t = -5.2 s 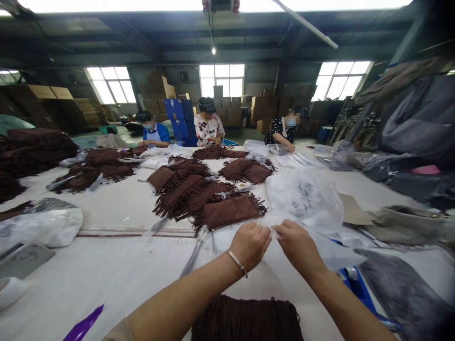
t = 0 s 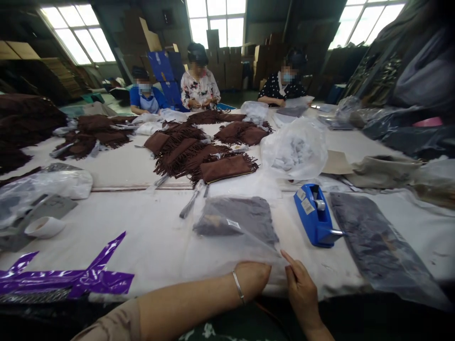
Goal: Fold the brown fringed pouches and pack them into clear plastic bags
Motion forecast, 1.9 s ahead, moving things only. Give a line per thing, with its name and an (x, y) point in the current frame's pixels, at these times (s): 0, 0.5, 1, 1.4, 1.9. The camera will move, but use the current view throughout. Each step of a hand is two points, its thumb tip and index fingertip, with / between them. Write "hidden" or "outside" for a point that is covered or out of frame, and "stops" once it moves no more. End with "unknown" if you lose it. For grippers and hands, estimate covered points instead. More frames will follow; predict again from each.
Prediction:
right hand: (287, 269)/(283, 254) (289, 274)/(285, 258) (287, 291)/(285, 271) (286, 287)/(268, 275) (246, 272)/(238, 246)

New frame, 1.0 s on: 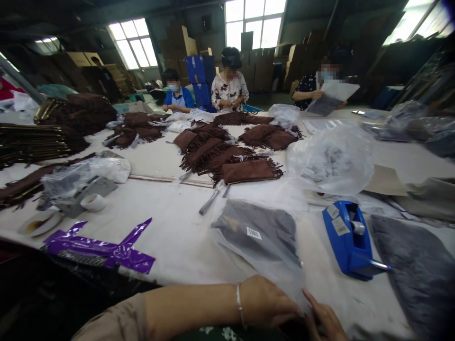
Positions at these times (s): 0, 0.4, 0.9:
clear plastic bag with barcode label: (259, 246) (254, 248) (248, 241)
left hand: (295, 321)/(300, 313) (211, 244)/(214, 248) (202, 278)/(224, 263)
right hand: (306, 315)/(306, 292) (307, 311)/(286, 292) (263, 283)/(256, 253)

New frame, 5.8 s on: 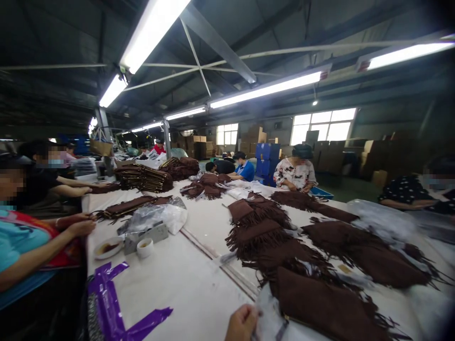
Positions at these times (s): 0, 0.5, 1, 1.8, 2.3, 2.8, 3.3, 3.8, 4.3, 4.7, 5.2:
small clear plastic packet: (267, 308) (251, 293) (258, 294) hidden hidden hidden hidden hidden hidden hidden hidden
left hand: (258, 308)/(260, 320) (223, 302)/(218, 300) (241, 302)/(232, 289) unknown

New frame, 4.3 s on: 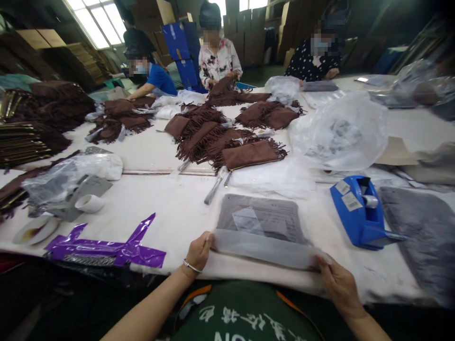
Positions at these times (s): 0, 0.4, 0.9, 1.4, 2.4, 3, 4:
left hand: (211, 236)/(214, 242) (219, 225)/(219, 221) (255, 228)/(248, 230) (255, 228)/(248, 229) (253, 228)/(247, 230) (252, 231)/(246, 230) (227, 231)/(225, 232)
right hand: (316, 259)/(310, 255) (303, 250)/(305, 256) (370, 241)/(359, 241) (404, 240)/(393, 239) (319, 235)/(319, 207) (279, 225)/(276, 201) (231, 230)/(236, 222)

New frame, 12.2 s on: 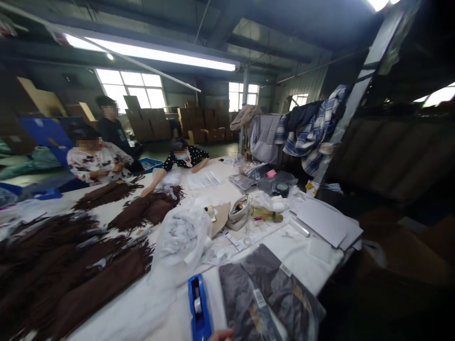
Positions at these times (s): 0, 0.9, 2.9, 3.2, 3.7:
brown fringed pouch: (279, 294) (277, 273) (277, 277) stops
clear plastic bag with barcode label: (279, 294) (278, 273) stops
white tissue pack: (314, 254) (314, 254) (333, 243) (310, 252) (262, 280)

